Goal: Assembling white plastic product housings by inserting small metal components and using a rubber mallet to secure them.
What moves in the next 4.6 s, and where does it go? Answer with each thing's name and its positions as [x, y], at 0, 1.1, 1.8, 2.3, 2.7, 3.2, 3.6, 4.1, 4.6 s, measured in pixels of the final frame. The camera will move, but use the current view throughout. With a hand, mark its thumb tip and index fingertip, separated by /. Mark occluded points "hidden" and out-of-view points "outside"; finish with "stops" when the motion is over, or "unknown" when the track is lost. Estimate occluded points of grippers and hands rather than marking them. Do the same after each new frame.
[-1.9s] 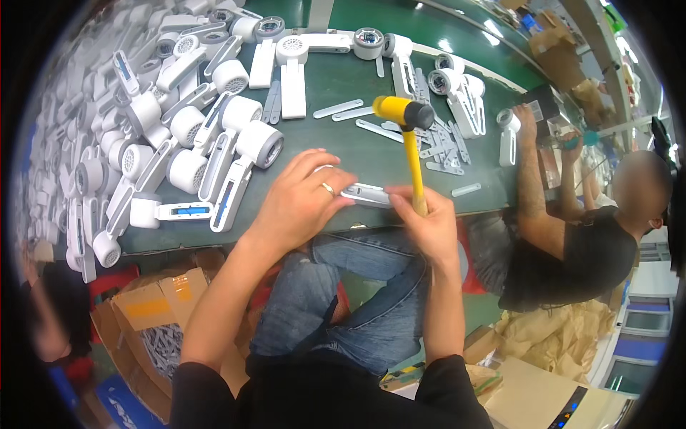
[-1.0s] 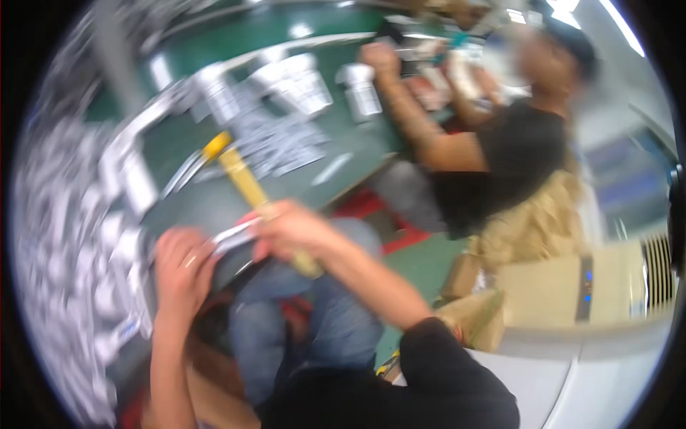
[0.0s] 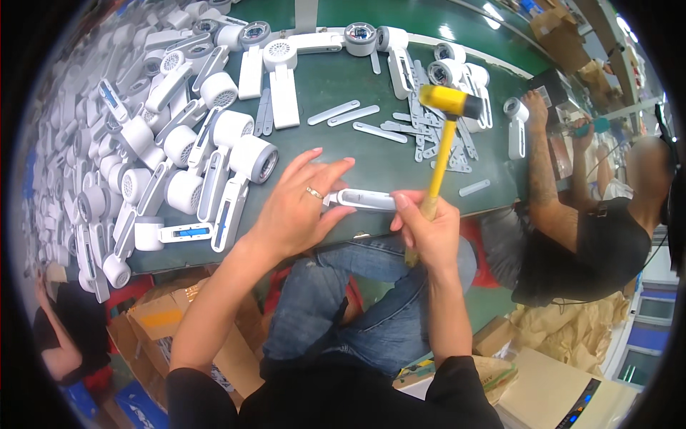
yellow rubber mallet: [443, 157] [387, 164] [421, 171] [448, 246] [420, 245] [436, 244] [420, 239] [451, 246] [418, 215]
white handheld fan housing: [343, 197] [346, 201] [365, 198] [357, 199] [357, 199] [360, 197] [361, 200] [377, 184] [368, 177]
gray cover strip: [368, 199] [359, 201] [384, 201] [380, 201] [379, 202] [383, 200] [383, 202] [357, 198] [349, 185]
left hand: [346, 210]/[352, 164] [347, 219]/[367, 205] [359, 210]/[376, 201] [362, 209]/[372, 200] [361, 210]/[373, 202] [363, 206]/[373, 199] [357, 212]/[373, 201] [345, 215]/[355, 189] [330, 208]/[340, 190]
right hand: [398, 197]/[393, 197] [375, 197]/[364, 198] [412, 205]/[405, 186] [441, 300]/[447, 262] [421, 290]/[432, 252] [430, 294]/[445, 254] [421, 278]/[435, 242] [442, 288]/[448, 256] [413, 275]/[423, 232]

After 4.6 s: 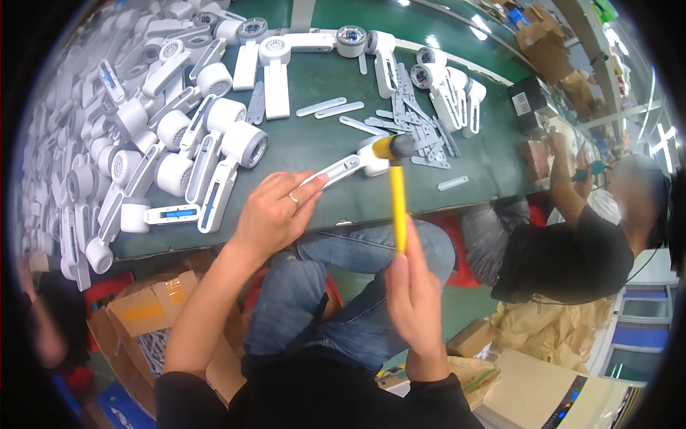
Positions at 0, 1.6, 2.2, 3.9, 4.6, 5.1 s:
yellow rubber mallet: [399, 202] [525, 240] [498, 213] [411, 159] [421, 147] [444, 154]
gray cover strip: [333, 173] [315, 175] [327, 175] hidden hidden hidden
left hand: [314, 195]/[325, 176] [291, 191]/[281, 148] [298, 196]/[311, 171] [65, 229]/[66, 229] [327, 164]/[322, 156] [372, 184]/[366, 180]
right hand: [395, 259]/[404, 218] [505, 259]/[509, 246] [474, 248]/[474, 232] [378, 192]/[376, 191] [401, 169]/[398, 163] [410, 171]/[406, 164]

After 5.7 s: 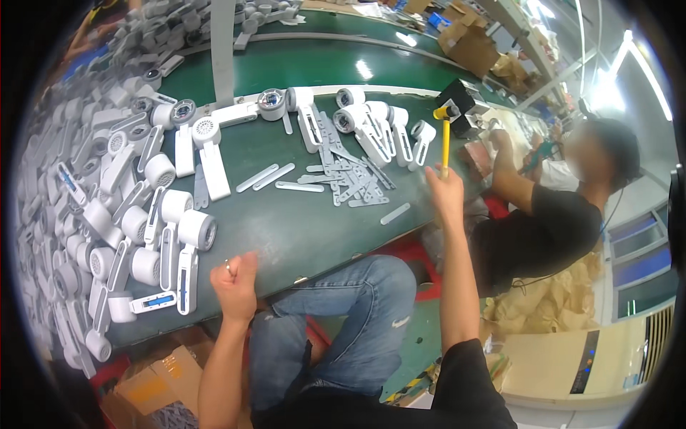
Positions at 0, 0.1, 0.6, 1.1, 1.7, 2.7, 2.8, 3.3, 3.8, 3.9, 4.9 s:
yellow rubber mallet: [446, 145] [439, 140] [431, 143] [323, 187] [403, 174] [413, 177] [413, 178] [367, 190] [394, 185] [387, 182] [368, 184]
white handheld fan housing: [421, 142] [421, 142] [422, 139] [284, 220] [265, 253] stops
gray cover strip: [299, 187] [299, 187] [299, 187] [299, 187] [299, 187] [312, 177] [311, 176] [320, 206] [345, 193] [343, 188] [320, 197]
bunch of gray cover strips: [266, 177] [266, 177] [266, 177] [266, 177] [266, 177] [266, 177] [266, 177] [266, 177] [266, 177] [255, 163] [272, 149]
left hand: [249, 252]/[236, 283] [237, 249]/[235, 282] [252, 242]/[240, 273] [205, 260]/[221, 295] [271, 183]/[263, 160] [308, 188]/[301, 180] [306, 185]/[300, 178] [324, 231]/[320, 228] [240, 183]/[227, 171] [247, 170]/[230, 154] [264, 153]/[263, 142]
right hand: [428, 168]/[437, 166] [425, 160]/[432, 164] [426, 159]/[432, 167] [329, 232]/[329, 211] [367, 199]/[356, 193] [384, 199]/[372, 193] [383, 198]/[372, 192] [330, 235]/[325, 224] [357, 209]/[347, 208] [354, 205]/[344, 204] [337, 214]/[327, 215]

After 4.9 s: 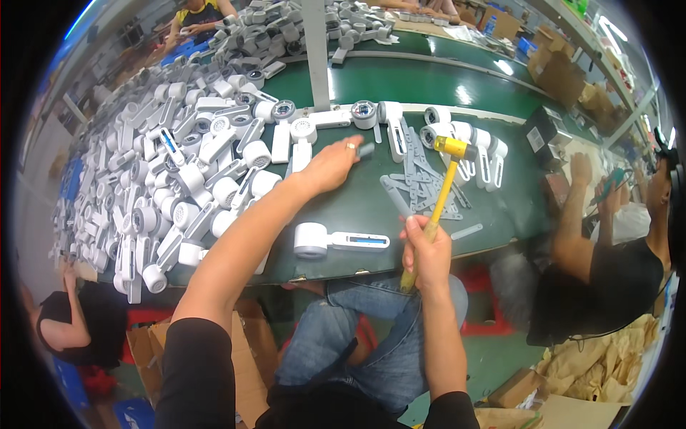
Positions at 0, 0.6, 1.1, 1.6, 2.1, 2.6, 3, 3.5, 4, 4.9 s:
yellow rubber mallet: [444, 195] [445, 193] [449, 194] [444, 194] [222, 297] [205, 291] [206, 289] [207, 289] [211, 287] [204, 277]
gray cover strip: [397, 198] [397, 195] [401, 195] [399, 194] [216, 324] [204, 311] [201, 308] [200, 308] [202, 303] [194, 314]
bunch of gray cover strips: [362, 151] [286, 147] [299, 160] [169, 252] [102, 321] [95, 298] [86, 294] [80, 289] [97, 280] hidden
white handheld fan housing: [302, 145] [302, 145] [328, 144] stops
left hand: [356, 155]/[355, 145] [284, 165]/[271, 154] [297, 172]/[282, 158] [294, 139]/[283, 139] [91, 302]/[95, 301] [89, 282]/[90, 284] [80, 279]/[80, 279] [75, 278]/[75, 279] [94, 281]/[104, 291] [83, 256]/[77, 249]
right hand: [411, 218]/[402, 218] [412, 218]/[404, 218] [417, 218]/[407, 219] [413, 217]/[407, 217] [236, 317]/[236, 308] [220, 301]/[219, 296] [218, 300]/[218, 295] [218, 301]/[216, 295] [219, 299]/[216, 293] [211, 304]/[211, 300]

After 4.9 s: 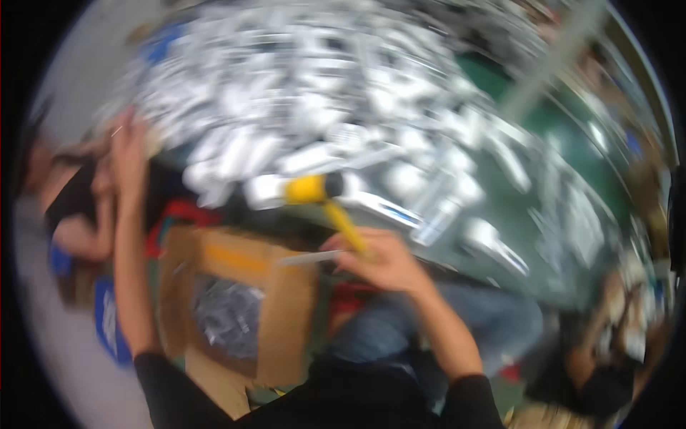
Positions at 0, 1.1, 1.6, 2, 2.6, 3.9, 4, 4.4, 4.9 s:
yellow rubber mallet: [341, 220] [526, 237] [527, 243] [525, 239] [535, 279] [513, 298] [521, 296] [540, 308] [532, 288]
white handheld fan housing: [493, 245] [489, 245] [493, 246] [493, 247] [497, 250] [497, 253] [498, 251] [510, 246] [510, 237]
gray cover strip: [308, 258] [497, 252] [499, 254] [497, 254] [504, 256] [504, 258] [506, 257] [492, 262] [493, 233]
left hand: [140, 122]/[134, 111] [487, 255]/[497, 235] [487, 255]/[492, 244] [489, 253]/[501, 242] [489, 253]/[500, 253] [490, 257]/[500, 254] [489, 258]/[501, 254] [496, 252]/[502, 257] [474, 241]/[492, 231]
right hand: [339, 256]/[333, 248] [509, 264]/[505, 258] [511, 255]/[498, 253] [505, 256]/[496, 251] [530, 303]/[529, 283] [507, 329]/[519, 304] [510, 327]/[523, 302] [521, 342]/[532, 319] [517, 326]/[527, 301]

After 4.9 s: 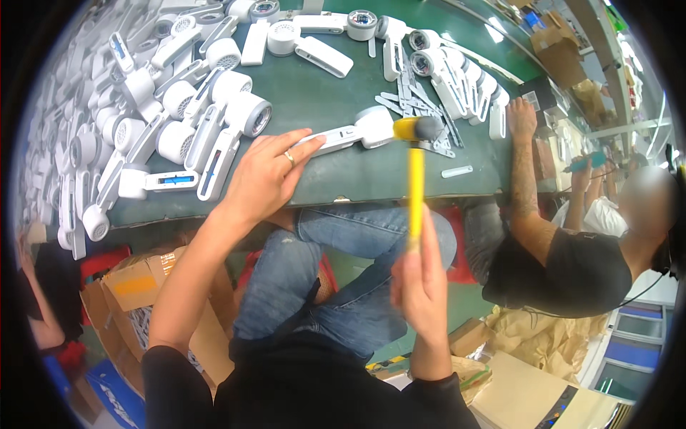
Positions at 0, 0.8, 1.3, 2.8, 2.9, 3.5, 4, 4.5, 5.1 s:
yellow rubber mallet: [416, 191] [404, 171] [348, 178] [531, 143] [538, 135] [514, 105] [468, 144] [475, 146] [467, 141]
white handheld fan housing: [348, 135] [354, 131] [335, 135] hidden hidden hidden hidden hidden hidden
white handheld fan housing: [498, 113] [498, 113] [498, 113] [498, 113] [498, 113] [458, 92] [324, 160] stops
gray cover strip: [327, 140] [332, 138] [307, 144] hidden hidden hidden hidden hidden hidden
left hand: [306, 160]/[321, 139] [315, 156]/[325, 137] [306, 159]/[304, 121] [53, 280]/[50, 275] [88, 280]/[86, 272] [194, 284]/[198, 298] [381, 292]/[380, 280] [505, 408]/[538, 369] outside/[447, 392]
right hand: [409, 252]/[420, 210] [394, 243]/[411, 197] [357, 237]/[367, 191] [486, 147]/[483, 143] [512, 146]/[517, 149] [478, 142]/[485, 128] [453, 182]/[456, 167] [466, 176]/[468, 166] [461, 175]/[462, 164]

